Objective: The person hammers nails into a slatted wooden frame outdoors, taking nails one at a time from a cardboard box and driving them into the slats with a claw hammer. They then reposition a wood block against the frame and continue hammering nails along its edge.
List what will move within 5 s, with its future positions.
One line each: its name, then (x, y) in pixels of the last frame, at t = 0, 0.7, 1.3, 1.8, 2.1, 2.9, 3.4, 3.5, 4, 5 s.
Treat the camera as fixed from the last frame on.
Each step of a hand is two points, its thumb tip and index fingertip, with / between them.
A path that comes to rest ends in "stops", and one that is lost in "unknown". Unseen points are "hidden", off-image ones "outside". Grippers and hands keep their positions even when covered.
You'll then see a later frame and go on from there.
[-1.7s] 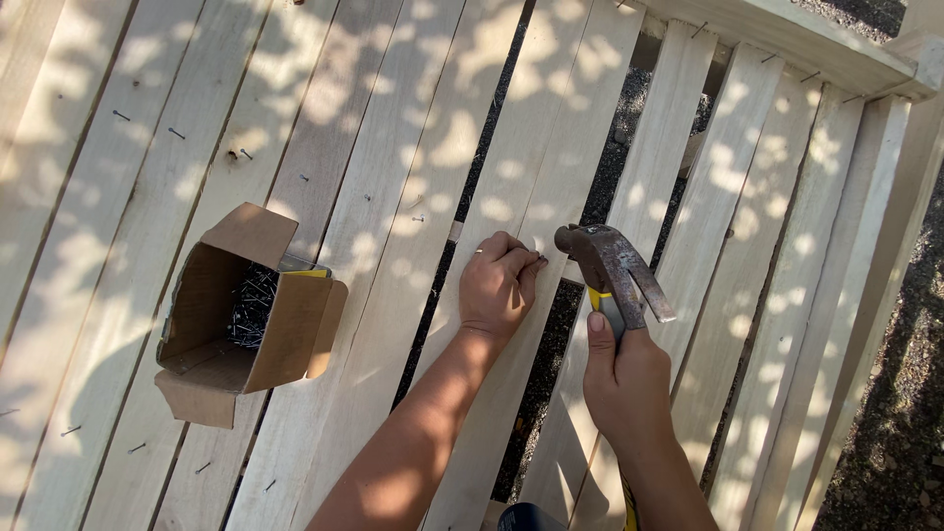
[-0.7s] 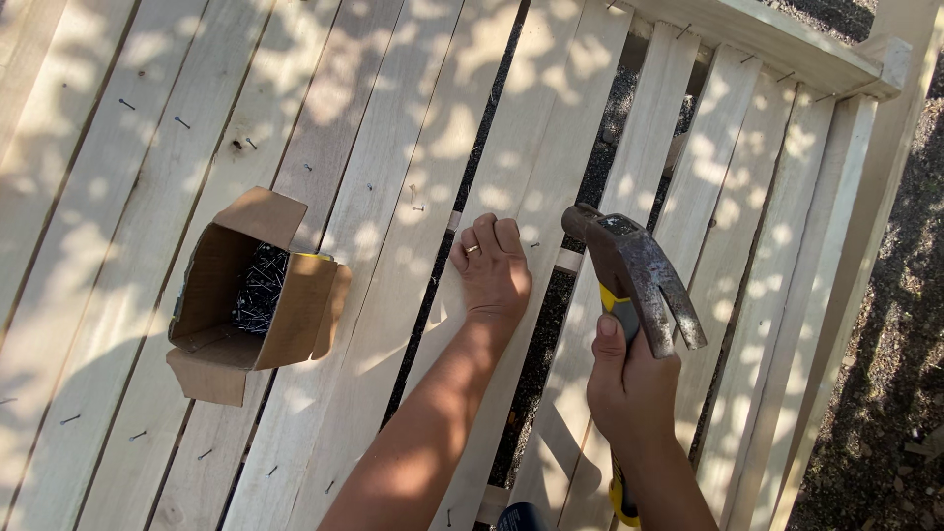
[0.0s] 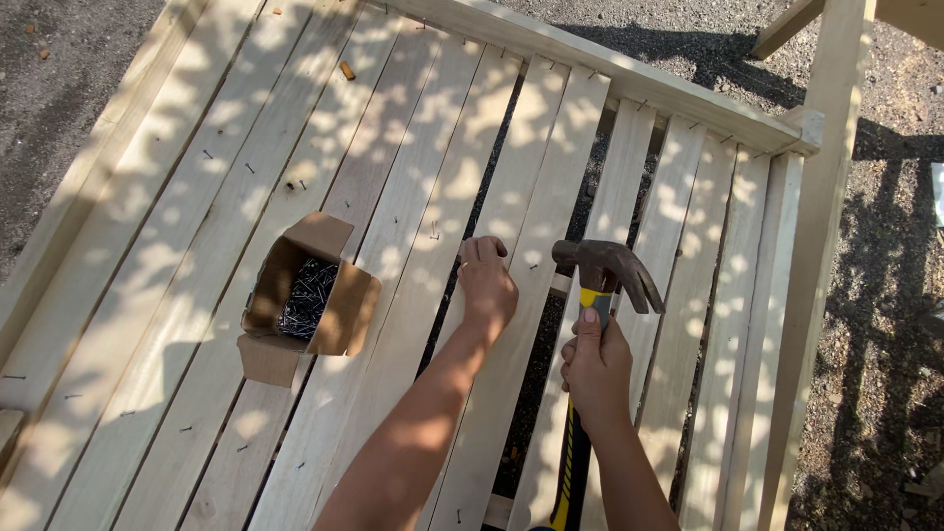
claw hammer with yellow and black handle: (590, 336) (502, 377) (582, 378) (575, 381) (558, 385) (808, 267) (918, 284) (931, 303) (841, 355) (614, 383)
small dark nail: hidden hidden hidden hidden (451, 269) (889, 285) outside outside (586, 255) (578, 287)
left hand: (495, 269)/(500, 249) (324, 257)/(340, 264) (324, 252)/(338, 267) (293, 257)/(298, 252) (397, 243)/(402, 240) (721, 223)/(714, 237) (872, 197)/(839, 211) (890, 222)/(859, 230) (528, 218)/(526, 215) (543, 283)/(537, 281)
right hand: (585, 309)/(575, 337) (481, 369)/(488, 381) (558, 360)/(562, 370) (550, 362)/(555, 371) (540, 356)/(543, 367) (760, 239)/(778, 237) (890, 215)/(902, 216) (908, 235)/(919, 239) (810, 293)/(810, 308) (598, 338)/(600, 347)

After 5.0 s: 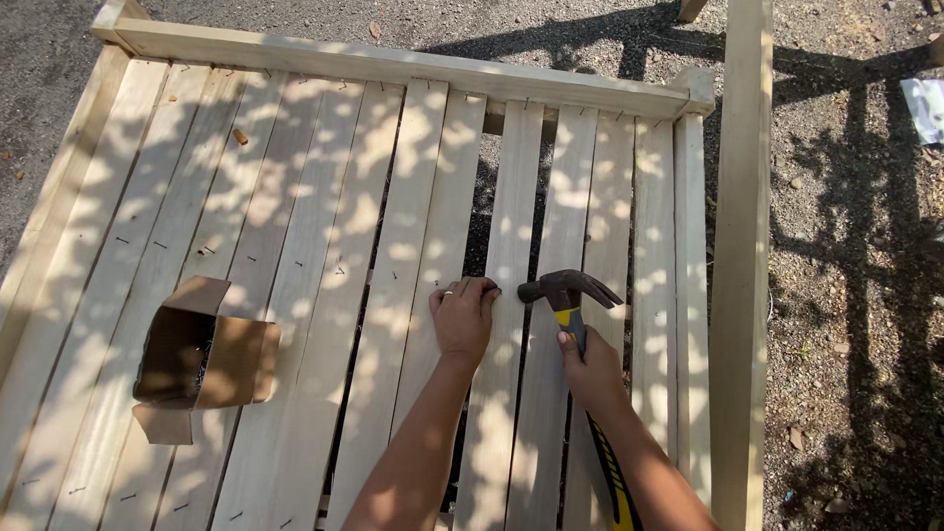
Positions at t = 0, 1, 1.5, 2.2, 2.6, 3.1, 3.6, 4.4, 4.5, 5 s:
claw hammer with yellow and black handle: (586, 376) (584, 377) (571, 354) (570, 347) (591, 343) (665, 333) (634, 381) (572, 397) (572, 402) (600, 428)
cardboard box of nails: (204, 360) (204, 360) (204, 360) (204, 360) (204, 360) (238, 327) (490, 370) (467, 381) stops
left hand: (495, 289)/(490, 289) (505, 293)/(499, 278) (509, 294)/(501, 279) (490, 291)/(488, 276) (417, 296)/(413, 279) (279, 319)/(262, 335) (506, 390)/(493, 394) (465, 371)/(465, 374) (468, 378)/(466, 380) (492, 379)/(494, 370)
right hand: (560, 333)/(567, 342) (559, 334)/(570, 344) (546, 330)/(566, 330) (544, 333)/(564, 345) (556, 292)/(570, 312) (624, 281)/(633, 307) (609, 322)/(611, 345) (538, 377)/(536, 369) (542, 384)/(542, 381) (569, 415)/(573, 408)

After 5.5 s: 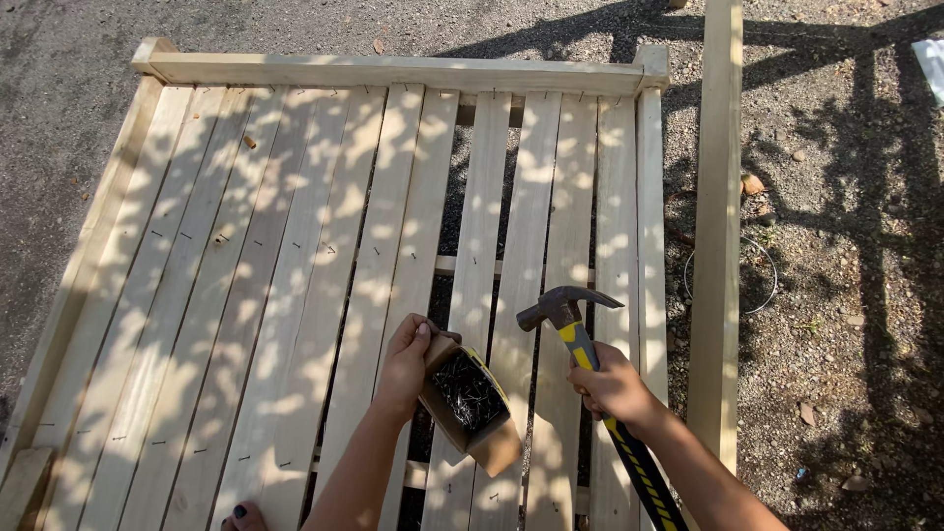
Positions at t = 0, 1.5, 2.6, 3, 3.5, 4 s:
claw hammer with yellow and black handle: (605, 395) (617, 364) (594, 364) (596, 361) (592, 360) (612, 372)
cardboard box of nails: (468, 401) (500, 414) stops
small dark nail: (437, 330) (521, 269) stops
left hand: (432, 323)/(442, 334) (520, 278)/(520, 276) (527, 283)/(524, 280) (503, 288)/(505, 273) (499, 278)/(503, 268) (510, 409)/(514, 406)
right hand: (570, 374)/(578, 371) (587, 334)/(596, 335) (562, 328)/(582, 332) (562, 324)/(583, 329) (558, 311)/(575, 322) (577, 319)/(588, 337)

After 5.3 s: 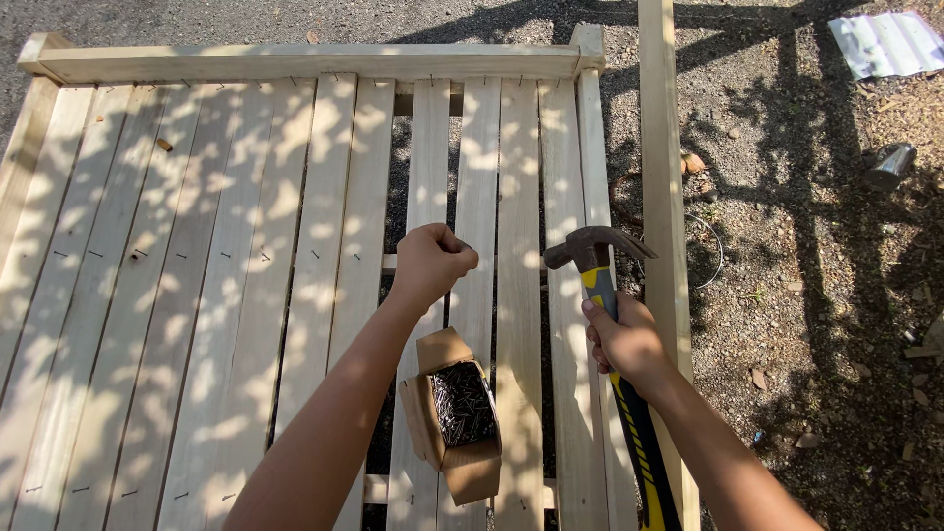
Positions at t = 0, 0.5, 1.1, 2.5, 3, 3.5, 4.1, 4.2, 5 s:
claw hammer with yellow and black handle: (617, 361) (608, 365) (610, 372) (596, 355) (575, 354) (566, 346) (589, 354) (595, 359) (601, 374)
small dark nail: (476, 261) (512, 262) (515, 266) (520, 268) (520, 268) (520, 268) (520, 268) (520, 268) hidden
left hand: (470, 259)/(458, 261) (509, 268)/(507, 264) (515, 273)/(512, 273) (504, 279)/(508, 266) (488, 266)/(506, 248) (489, 262)/(510, 247) (511, 266)/(513, 240) (526, 276)/(511, 242) (525, 263)/(508, 231)
right hand: (586, 304)/(592, 321) (578, 322)/(587, 339) (582, 326)/(590, 342) (566, 325)/(583, 329) (551, 314)/(565, 315) (540, 309)/(555, 316) (574, 308)/(576, 325) (576, 312)/(579, 330) (576, 328)/(580, 344)

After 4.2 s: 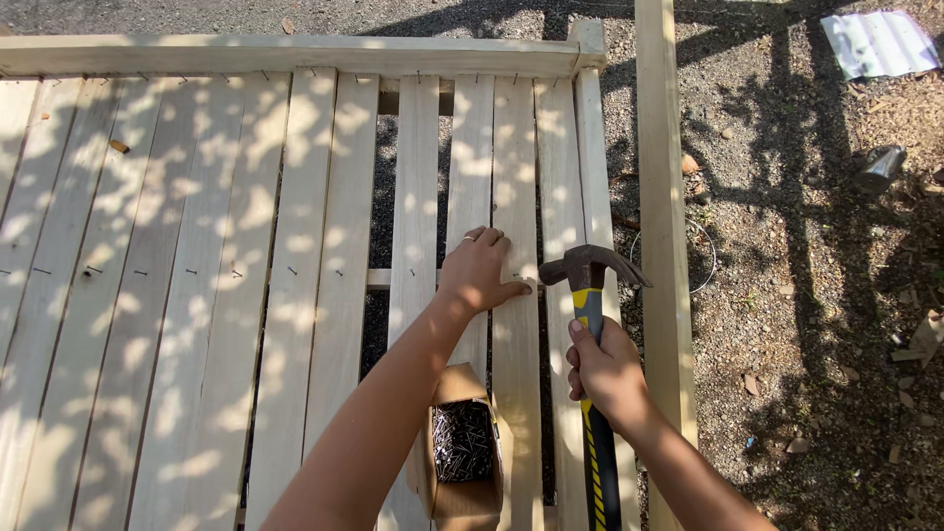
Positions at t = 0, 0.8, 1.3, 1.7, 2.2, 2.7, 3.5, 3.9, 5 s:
claw hammer with yellow and black handle: (593, 375) (609, 392) (560, 384) (521, 407) (521, 403) (492, 408) (521, 402) (521, 427) (521, 427)
cardboard box of nails: (462, 445) (462, 445) (462, 445) (407, 440) (280, 339) (221, 312) (137, 341) stops
left hand: (519, 283)/(503, 247) (518, 269)/(500, 235) (460, 409)/(461, 345) (419, 362)/(412, 353) (273, 292)/(261, 278) (166, 308)/(162, 322) (443, 293)/(460, 268) (586, 395)/(608, 354) outside
right hand: (572, 323)/(575, 341) (572, 338)/(576, 354) (523, 335)/(539, 307) (500, 365)/(513, 333) (509, 373)/(515, 340) (433, 341)/(433, 311) (508, 374)/(514, 362) (604, 358)/(630, 336) outside

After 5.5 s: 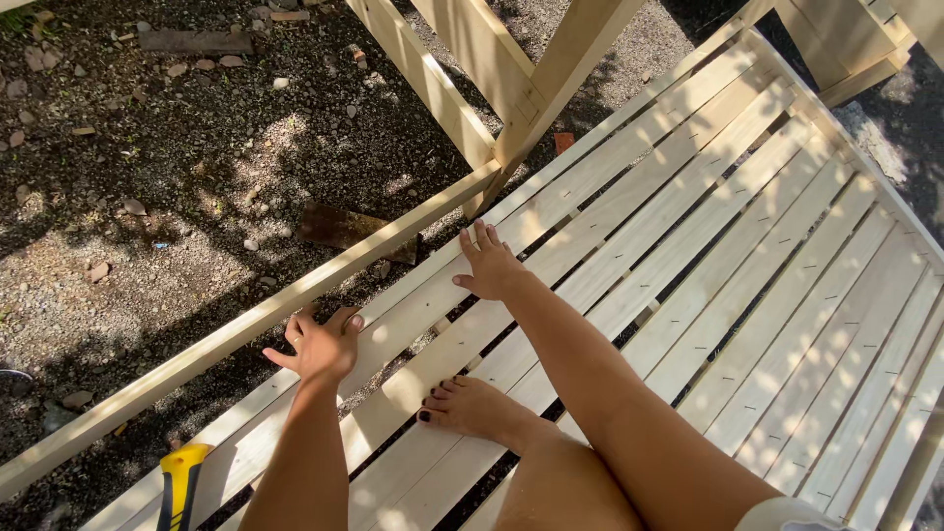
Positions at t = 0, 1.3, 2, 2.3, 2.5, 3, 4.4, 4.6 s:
left hand: (358, 318)/(357, 315) (294, 332)/(285, 318) (402, 394)/(358, 392) (408, 377)/(366, 372) (399, 388)/(357, 387) (433, 435)/(390, 445) (425, 444)/(383, 446) (447, 455)/(408, 446)
right hand: (456, 281)/(461, 228) (424, 280)/(423, 229) (469, 259)/(468, 195) (420, 291)/(405, 251) (386, 331)/(360, 307) (377, 309)/(359, 289) (455, 424)/(428, 396) (458, 427)/(430, 397)

